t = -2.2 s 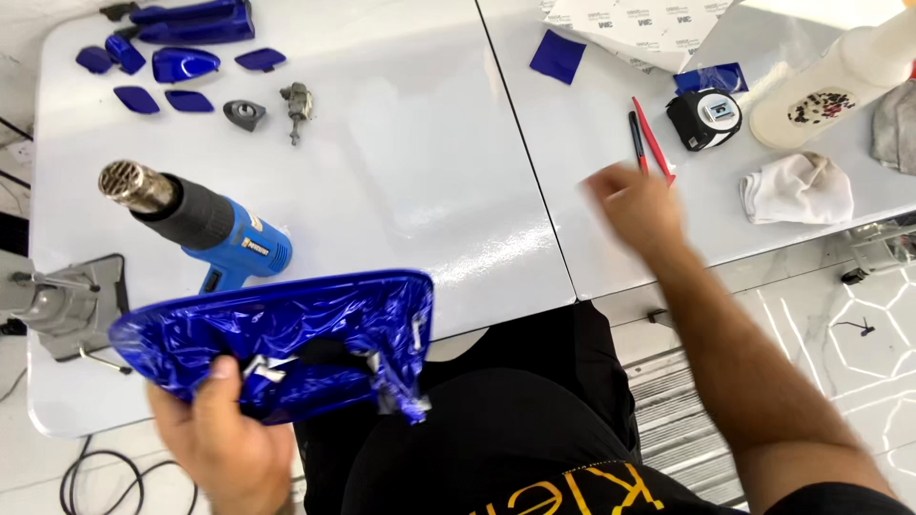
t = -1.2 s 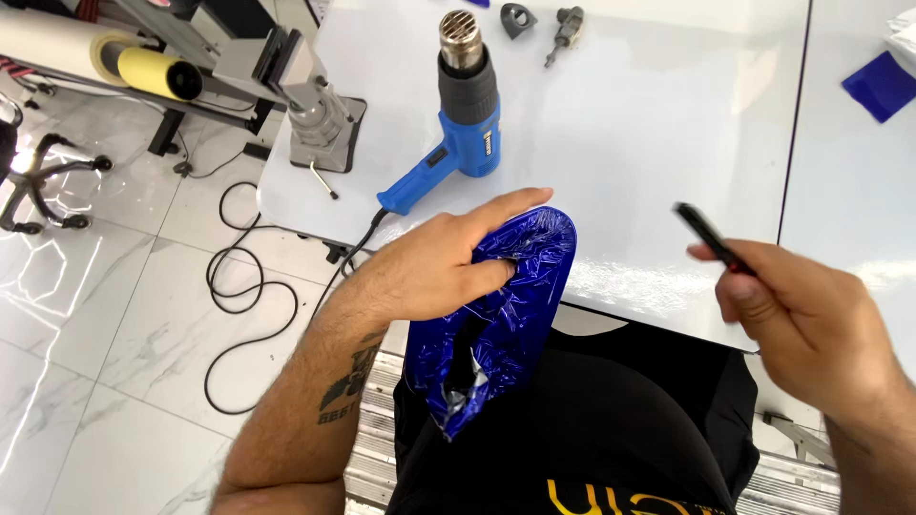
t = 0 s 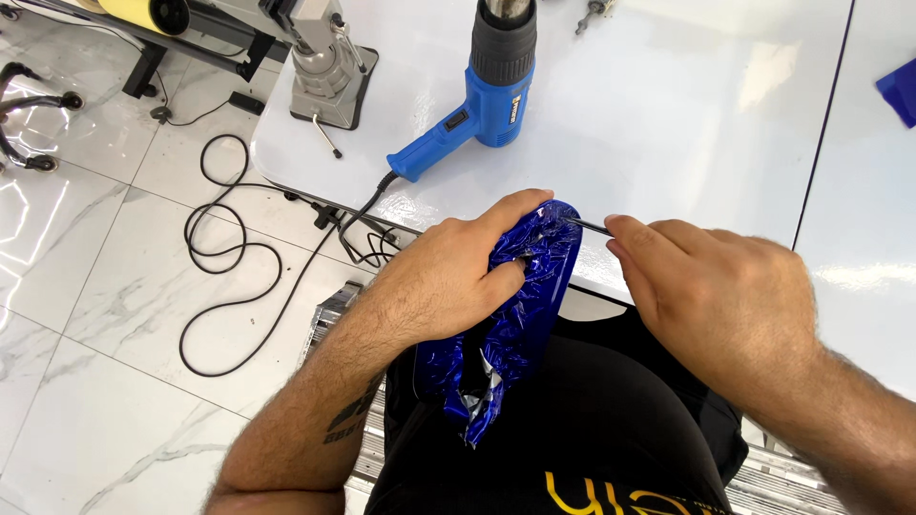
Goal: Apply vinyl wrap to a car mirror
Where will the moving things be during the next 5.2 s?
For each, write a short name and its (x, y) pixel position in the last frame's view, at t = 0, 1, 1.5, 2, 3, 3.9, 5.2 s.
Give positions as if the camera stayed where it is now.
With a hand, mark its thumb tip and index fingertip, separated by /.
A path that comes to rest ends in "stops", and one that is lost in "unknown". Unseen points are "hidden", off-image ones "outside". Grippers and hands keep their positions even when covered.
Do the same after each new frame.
slim black utility knife: (607, 232) (638, 229) (617, 239) (614, 248) (620, 243) (619, 237) (643, 239)
right hand: (618, 240)/(616, 228) (654, 240)/(642, 226) (619, 242)/(613, 233) (614, 246)/(610, 235) (611, 242)/(614, 233) (631, 236)/(627, 235) (622, 250)/(628, 232)

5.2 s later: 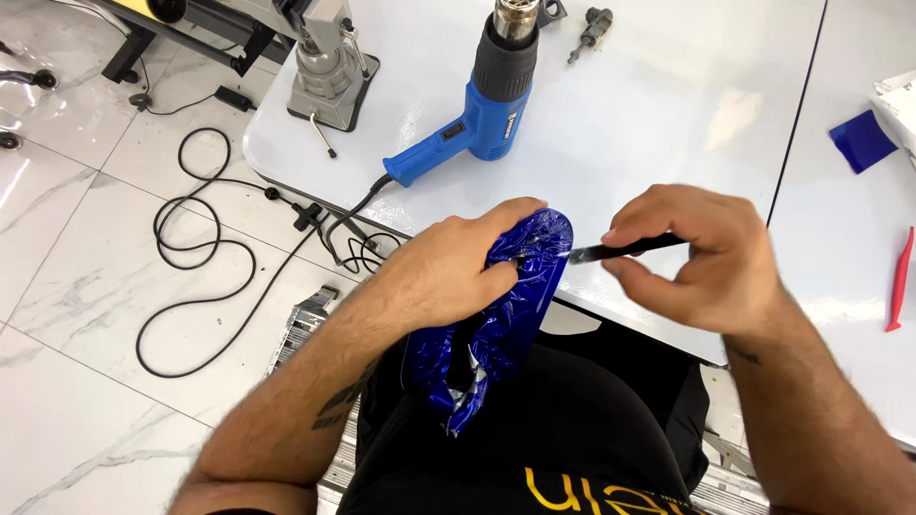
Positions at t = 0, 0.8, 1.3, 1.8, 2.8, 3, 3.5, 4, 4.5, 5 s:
blue vinyl-wrapped mirror cover: (494, 315) (489, 323) (508, 295) (553, 297) (550, 306) (563, 299) (556, 293) (565, 304) stops
slim black utility knife: (627, 248) (587, 264) (613, 293) (632, 313) (606, 321) (625, 307) (630, 298) (616, 314) (625, 299) (619, 294)
left hand: (505, 261)/(542, 204) (509, 274)/(542, 213) (500, 263)/(529, 194) (567, 279)/(580, 228) (558, 266)/(560, 268) (558, 281)/(562, 286) (563, 276)/(565, 275) (574, 239)/(578, 239) (574, 282)/(578, 280) (570, 248)/(577, 226)
right hand: (605, 259)/(612, 242) (575, 250)/(556, 243) (597, 292)/(535, 257) (602, 286)/(575, 247) (584, 295)/(569, 251) (593, 282)/(577, 243) (598, 278)/(577, 246) (592, 287)/(575, 247) (595, 277)/(569, 245) (588, 268)/(558, 232)

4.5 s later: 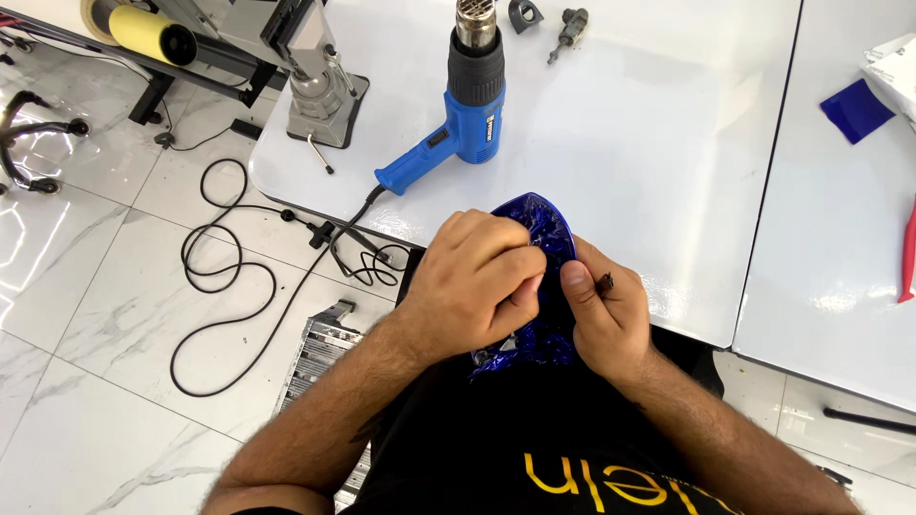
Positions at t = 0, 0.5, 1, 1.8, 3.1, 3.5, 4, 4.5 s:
blue vinyl-wrapped mirror cover: (545, 289) (535, 289) (527, 293) (529, 286) (542, 276) (580, 362) (617, 362) (635, 309)
slim black utility knife: (604, 285) (592, 279) (588, 287) (590, 282) (624, 257) (632, 260) (729, 316) (778, 316)
clear protective film: hidden hidden hidden hidden (544, 283) (551, 369) (519, 364) (520, 264)
left hand: (537, 268)/(543, 267) (531, 237)/(533, 215) (503, 238)/(526, 227) (506, 285)/(533, 279) (560, 319)/(549, 321) (561, 408)/(548, 404) (500, 386)/(492, 386) (538, 285)/(518, 278)
right hand: (573, 266)/(548, 238) (559, 256)/(531, 225) (556, 266)/(533, 237) (560, 262)/(537, 240) (578, 246)/(552, 231) (613, 271)/(554, 278) (668, 337)/(670, 319) (686, 305)/(707, 296)

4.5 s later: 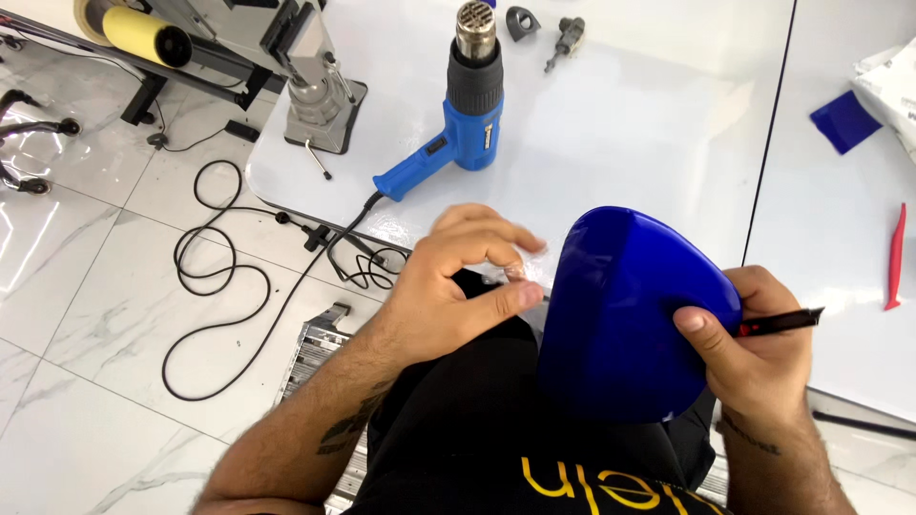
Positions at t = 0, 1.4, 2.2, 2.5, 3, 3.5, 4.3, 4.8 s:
blue vinyl-wrapped mirror cover: (633, 315) (607, 286) (577, 324) (561, 327) (540, 319) (550, 310) (557, 249) (546, 345)
slim black utility knife: (773, 323) (711, 332) (668, 258) (662, 230) (677, 250) stops
clear protective film: (521, 272) (582, 281) (572, 313) (553, 305) (551, 302) (572, 358) (569, 312) (579, 339)
left hand: (539, 293)/(519, 286) (608, 368)/(626, 335) (516, 249)/(582, 225) (492, 256)/(568, 241) (489, 288)/(534, 235) (584, 256)/(551, 249) (545, 180)/(526, 158) (538, 307)/(565, 321)
right hand: (682, 311)/(703, 302) (637, 321)/(641, 312) (617, 265)/(614, 278) (632, 240)/(659, 234) (648, 297)/(643, 305) (575, 388)/(584, 374) (584, 321)/(594, 317) (583, 354)/(575, 318)

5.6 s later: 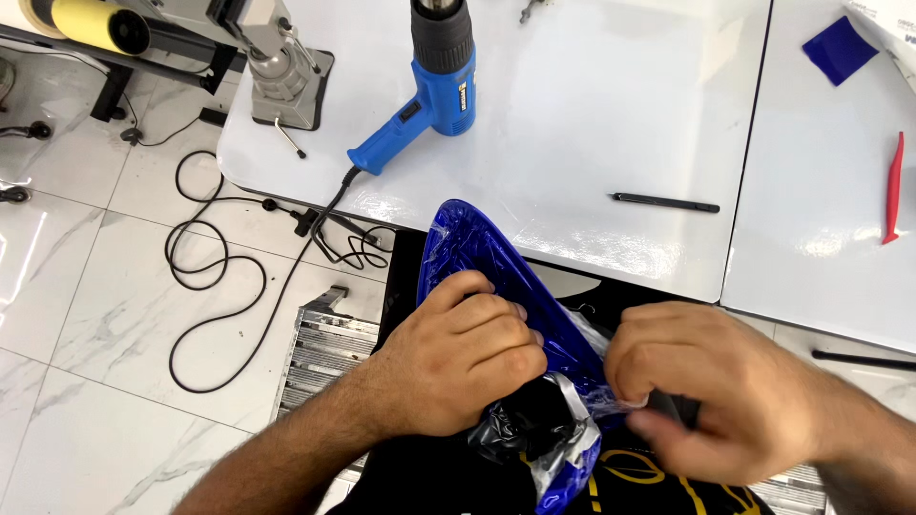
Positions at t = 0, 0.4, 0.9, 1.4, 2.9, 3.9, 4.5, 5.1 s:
blue vinyl-wrapped mirror cover: (512, 322) (522, 335) (509, 357) (447, 369) (453, 251) (480, 253) (255, 161) (399, 187)
clear protective film: (601, 369) (605, 386) (599, 392) (564, 396) (520, 273) (521, 270) (495, 242) (587, 155)
left hand: (526, 347)/(534, 361) (517, 381)/(530, 389) (472, 355)/(486, 371) (408, 372)/(415, 382) (424, 233)/(431, 211) (478, 263)/(485, 243) (143, 177)/(142, 107) (291, 160)/(321, 109)
right hand: (633, 396)/(641, 414) (637, 485)/(708, 473) (671, 467)/(647, 478) (666, 423)/(625, 437) (538, 225)/(562, 250) (537, 154)/(546, 171) (573, 223)/(560, 233) (659, 82)/(638, 99)

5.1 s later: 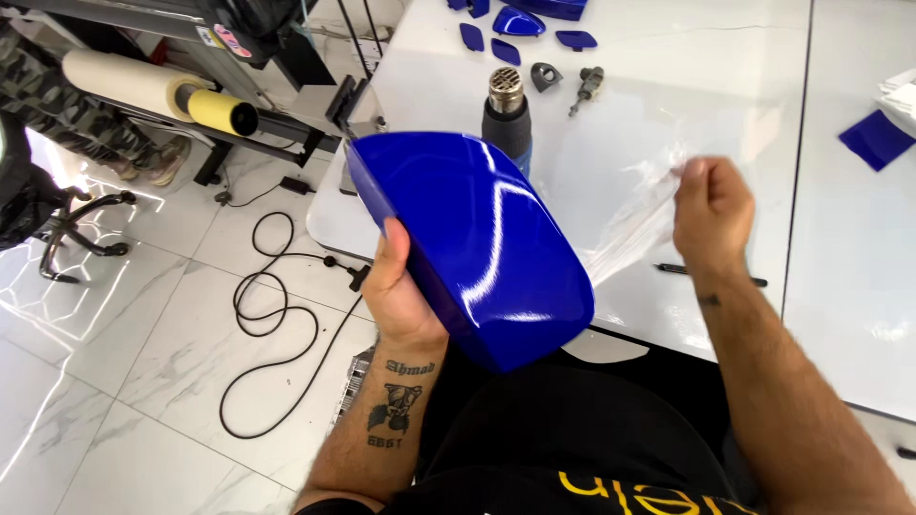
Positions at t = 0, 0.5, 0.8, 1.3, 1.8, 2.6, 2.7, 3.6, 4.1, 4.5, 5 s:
blue vinyl-wrapped mirror cover: (472, 246) (485, 280) (520, 292) (521, 305) (533, 290) (555, 267) (552, 267) (553, 251) (540, 244) (623, 258) (622, 283)
clear protective film: (633, 226) (619, 346) (634, 344) (614, 350) (632, 352) hidden hidden hidden hidden (606, 320) (591, 327)
left hand: (390, 221)/(416, 183) (423, 248)/(442, 220) (464, 268)/(483, 238) (463, 264)/(489, 240) (480, 240)/(504, 223) (500, 228)/(515, 220) (512, 227)/(523, 220) (458, 205)/(532, 207) (466, 207)/(548, 206) (641, 402)/(627, 245) (575, 298)/(580, 253)
right hand: (699, 165)/(679, 179) (748, 253)/(739, 230) (610, 304)/(595, 303) (543, 313)/(549, 317) (563, 330)/(565, 334) (637, 325)/(558, 344) (627, 310)/(542, 345) (644, 260)/(561, 289) (534, 382)/(575, 281) (723, 300)/(621, 241) (728, 302)/(628, 263)

